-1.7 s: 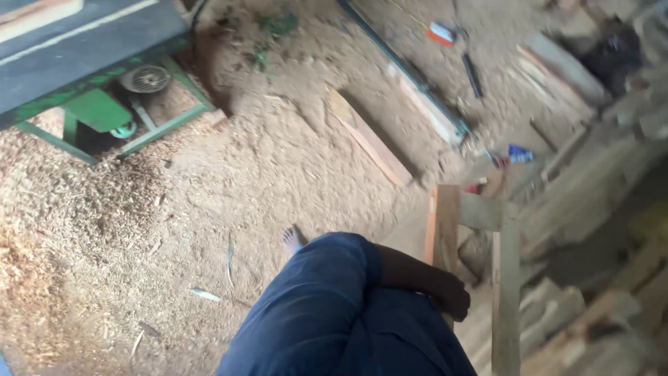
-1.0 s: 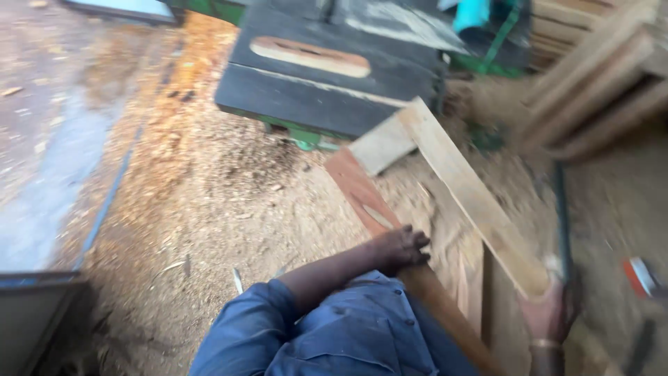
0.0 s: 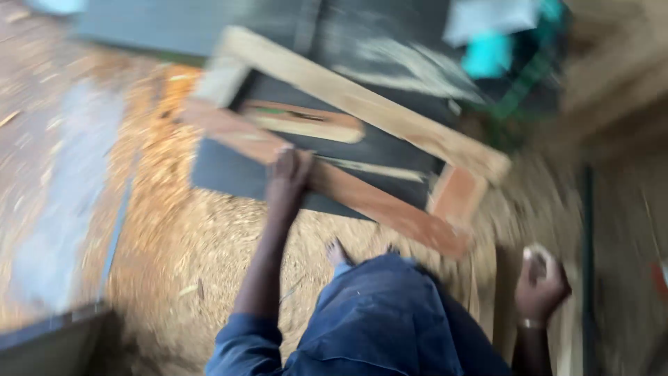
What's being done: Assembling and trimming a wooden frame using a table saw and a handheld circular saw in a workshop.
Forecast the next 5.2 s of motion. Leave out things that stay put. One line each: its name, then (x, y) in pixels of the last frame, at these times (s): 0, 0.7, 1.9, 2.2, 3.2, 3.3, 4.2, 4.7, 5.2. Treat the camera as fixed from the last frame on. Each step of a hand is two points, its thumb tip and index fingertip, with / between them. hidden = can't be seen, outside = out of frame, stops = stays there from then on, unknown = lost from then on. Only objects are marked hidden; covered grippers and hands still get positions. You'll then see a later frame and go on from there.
rectangular wooden frame: (342, 144) (358, 125) (377, 85) (421, 50) (422, 33) (418, 31) (432, 9) (425, 15) (425, 15)
teal handheld circular saw: (499, 31) (499, 31) (467, 11) outside outside outside outside outside outside
left hand: (311, 184)/(315, 154) (382, 167)/(371, 148) (456, 121)/(448, 141) (473, 56)/(462, 75) (417, 55)/(405, 50) (414, 54)/(402, 49) (528, 28)/(508, 49) (524, 33)/(503, 56) (525, 33)/(504, 56)
right hand: (529, 257)/(535, 257) (629, 224)/(624, 222) (498, 1)/(489, 3) outside outside outside outside outside outside

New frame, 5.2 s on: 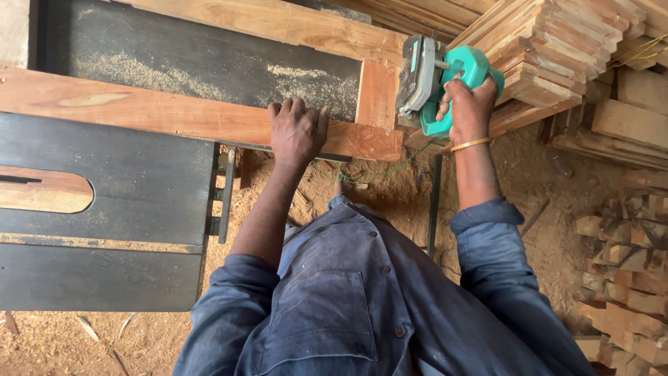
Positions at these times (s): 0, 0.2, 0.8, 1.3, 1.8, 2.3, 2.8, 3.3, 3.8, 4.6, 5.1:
rectangular wooden frame: (204, 63) (203, 63) (209, 60) (221, 65) (198, 76) (206, 88) (211, 96) (215, 96) (214, 95) (202, 80) (251, 97)
teal handheld circular saw: (447, 86) (446, 79) (450, 45) (506, 116) (432, 210) (431, 200) (431, 199) (430, 191) (429, 178) (469, 173) (528, 149)
left hand: (325, 107)/(311, 123) (326, 107)/(312, 123) (326, 106)/(313, 122) (321, 109)/(308, 125) (322, 103)/(309, 112) (324, 103)/(312, 113) (324, 103)/(312, 113) (325, 103)/(310, 119) (323, 104)/(312, 114) (317, 106)/(308, 111) (305, 129)/(301, 140)
right hand: (449, 80)/(456, 76) (451, 73)/(457, 73) (457, 39)/(460, 38) (519, 119)/(524, 108) (443, 208)/(448, 200) (439, 199)/(444, 193) (439, 200)/(444, 194) (435, 194)/(443, 193) (436, 180)/(443, 179) (485, 179)/(490, 171) (535, 162)/(541, 151)

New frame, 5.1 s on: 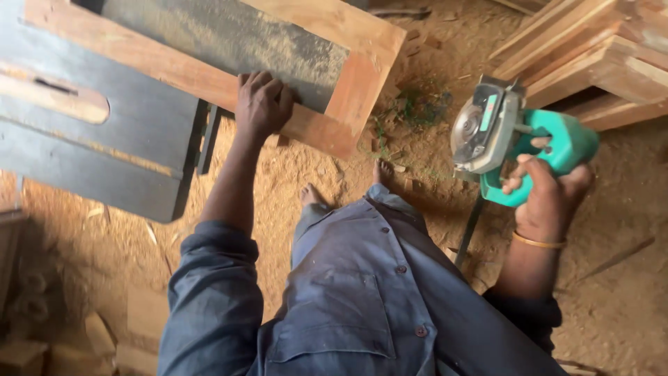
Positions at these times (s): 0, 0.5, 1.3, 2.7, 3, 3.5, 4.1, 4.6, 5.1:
rectangular wooden frame: (214, 37) (295, 89) (295, 89) (295, 89) (295, 89) (199, 56) (191, 84) (45, 126) (36, 124)
teal handheld circular saw: (517, 138) (410, 161) (352, 171) (364, 171) (487, 154) (576, 169) (543, 151) (511, 142) (432, 163)
left hand: (281, 81)/(277, 92) (229, 143)/(224, 142) (348, 297)/(349, 300) (345, 278)/(345, 280) (315, 216)/(318, 214) (258, 184)/(269, 178) (231, 201)/(237, 201) (44, 302)/(14, 333) (77, 215)/(11, 203)
right hand: (522, 156)/(534, 144) (429, 171)/(435, 156) (366, 176)/(364, 163) (380, 169)/(369, 149) (508, 163)/(507, 146) (572, 174)/(577, 169) (537, 154)/(545, 149) (516, 142)/(526, 137) (450, 165)/(454, 161)

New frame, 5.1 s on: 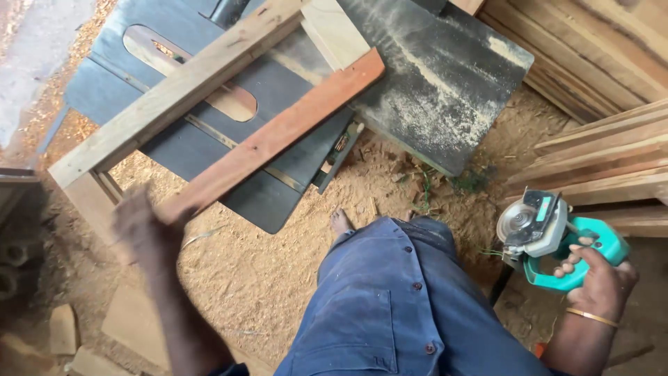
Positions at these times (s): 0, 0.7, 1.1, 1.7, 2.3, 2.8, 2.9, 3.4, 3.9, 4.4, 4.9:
rectangular wooden frame: (217, 117) (257, 134) (414, 95) (436, 69) (432, 72) (436, 71) (440, 72) (471, 78) (509, 83) (488, 65) (464, 83)
teal handheld circular saw: (558, 240) (589, 309) (623, 295) (630, 283) (573, 326) (569, 315) (567, 310) (578, 304) (590, 298) (611, 289) (604, 290)
left hand: (202, 209)/(154, 184) (305, 173)/(292, 161) (403, 165)/(404, 133) (430, 161)/(436, 120) (469, 175)/(486, 146) (469, 174)/(487, 145) (471, 175)/(490, 144) (475, 167)/(492, 147) (479, 167)/(503, 148) (560, 94)/(537, 71) (536, 79)/(531, 60)
right hand: (580, 247)/(586, 244) (604, 315)/(615, 316) (635, 302)/(645, 300) (643, 292)/(653, 287) (587, 333)/(593, 329) (582, 322)/(587, 319) (581, 316)/(587, 313) (587, 305)/(594, 305) (596, 294)/(603, 293) (621, 296)/(628, 292) (616, 294)/(623, 291)

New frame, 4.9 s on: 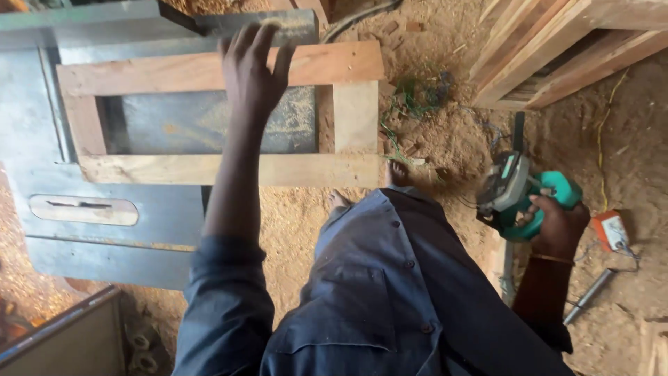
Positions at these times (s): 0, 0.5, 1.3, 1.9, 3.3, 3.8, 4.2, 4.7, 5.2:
rectangular wooden frame: (221, 120) (212, 117) (167, 127) (161, 139) (151, 141) (153, 142) (151, 143) (154, 142) (160, 129)
teal handheld circular saw: (525, 196) (508, 171) (405, 110) (392, 119) (375, 84) (377, 74) (378, 63) (382, 47) (422, 52)
left hand: (297, 56)/(279, 42) (232, 142)/(212, 138) (258, 123)/(260, 128) (251, 127)/(250, 136) stops
right hand: (538, 195)/(544, 189) (511, 170)/(518, 162) (415, 105)/(421, 93) (402, 113)/(405, 99) (382, 79)/(386, 80) (384, 70)/(389, 67) (384, 60)/(391, 54) (393, 42)/(396, 35) (439, 44)/(445, 32)

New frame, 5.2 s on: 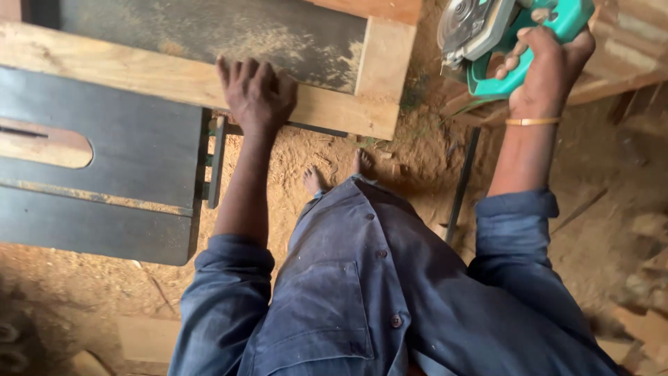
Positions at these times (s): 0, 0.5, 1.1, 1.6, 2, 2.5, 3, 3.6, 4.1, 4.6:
rectangular wooden frame: (198, 33) (220, 27) (232, 21) (222, 30) (306, 41) (321, 27) (280, 2) outside stops
teal handheld circular saw: (511, 33) (556, 115) (635, 3) outside outside outside outside outside outside outside
left hand: (275, 71)/(273, 85) (269, 70)/(269, 81) (279, 73)/(275, 85) (259, 47)/(259, 54) (435, 23)/(371, 18) (371, 61)/(348, 17) (375, 22)/(353, 6) (513, 70)/(506, 90) outside outside
right hand: (534, 29)/(543, 20) (571, 125)/(581, 111) (655, 34)/outside outside outside outside outside outside outside outside

